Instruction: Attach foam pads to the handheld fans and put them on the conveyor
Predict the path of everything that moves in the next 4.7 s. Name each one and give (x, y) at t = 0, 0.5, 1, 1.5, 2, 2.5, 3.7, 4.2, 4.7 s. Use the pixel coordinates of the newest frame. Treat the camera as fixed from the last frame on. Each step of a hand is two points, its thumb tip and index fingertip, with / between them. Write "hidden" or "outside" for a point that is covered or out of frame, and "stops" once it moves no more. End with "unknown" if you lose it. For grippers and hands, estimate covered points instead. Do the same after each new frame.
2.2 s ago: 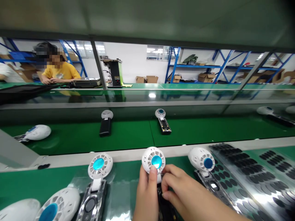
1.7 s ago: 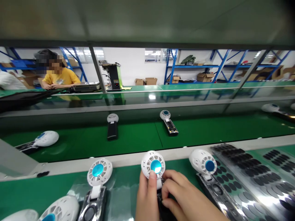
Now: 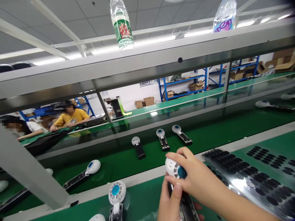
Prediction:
white and black handheld fan: (182, 189) (165, 196) (169, 197) (170, 196) (171, 196) (170, 195) (160, 162) (177, 140) (164, 200)
left hand: (175, 180)/(171, 172) (158, 181)/(164, 184) (162, 182)/(165, 183) (161, 186)/(164, 182) stops
right hand: (172, 173)/(166, 158) outside outside (178, 197)/(177, 201) (179, 197)/(175, 201) (178, 202)/(174, 203) (159, 158)/(158, 153) (183, 146)/(180, 150) outside

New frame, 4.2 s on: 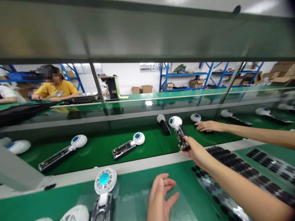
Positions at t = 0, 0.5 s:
white and black handheld fan: (179, 133) (160, 195)
left hand: (159, 176)/(166, 177) (149, 175)/(165, 184)
right hand: (185, 140)/(179, 143) outside

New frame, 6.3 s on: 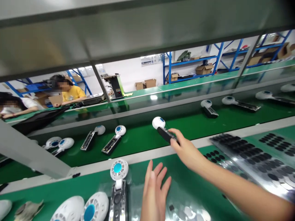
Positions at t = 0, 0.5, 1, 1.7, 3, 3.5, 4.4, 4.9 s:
white and black handheld fan: (165, 131) (160, 196) (163, 191) (160, 187) (210, 115) stops
white and black handheld fan: (114, 139) (114, 139) (114, 139) (114, 139) (150, 131) (161, 182) (175, 171) (174, 165)
left hand: (148, 169)/(151, 162) (145, 169)/(164, 182) (152, 175)/(163, 181) (154, 177)/(160, 178) unknown
right hand: (172, 142)/(168, 134) (195, 213)/(184, 212) (178, 201)/(180, 205) (169, 200)/(167, 206) (143, 145)/(143, 139) (191, 210)/(176, 192) (183, 171)/(186, 176) (181, 176)/(181, 179)

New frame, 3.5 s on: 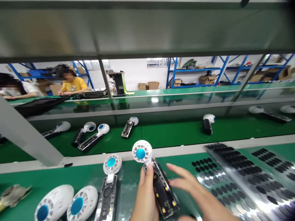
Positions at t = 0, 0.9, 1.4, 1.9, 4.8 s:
white and black handheld fan: (154, 178) (169, 170) (168, 166) (169, 166) (235, 115)
white and black handheld fan: (130, 127) (130, 127) (130, 127) (130, 127) (156, 173)
left hand: (150, 161)/(154, 163) (160, 166)/(156, 161) (158, 168)/(158, 161) (158, 168)/(158, 162) (149, 165)/(163, 165)
right hand: (178, 211)/(166, 192) (175, 172)/(178, 178) (173, 177)/(173, 180) (174, 178)/(173, 180) (178, 197)/(181, 202)

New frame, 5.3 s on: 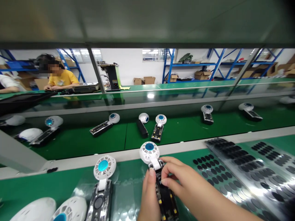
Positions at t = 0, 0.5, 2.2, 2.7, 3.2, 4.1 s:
white and black handheld fan: (159, 178) (158, 176) (266, 107) stops
white and black handheld fan: (159, 128) (159, 128) (186, 123) (162, 180) (167, 181) (167, 177)
right hand: (166, 179)/(166, 186) (167, 182)/(164, 185) (179, 129)/(179, 126) outside/(173, 200) unknown

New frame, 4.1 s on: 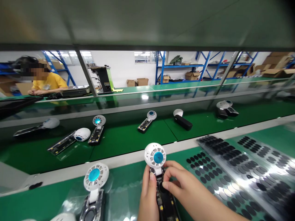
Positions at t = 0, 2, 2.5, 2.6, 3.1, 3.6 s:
white and black handheld fan: (161, 181) (158, 125) stops
white and black handheld fan: (183, 119) (161, 183) (157, 191) (156, 192) (158, 190) (158, 189)
right hand: (166, 183)/(169, 188) (178, 198)/(165, 183) unknown

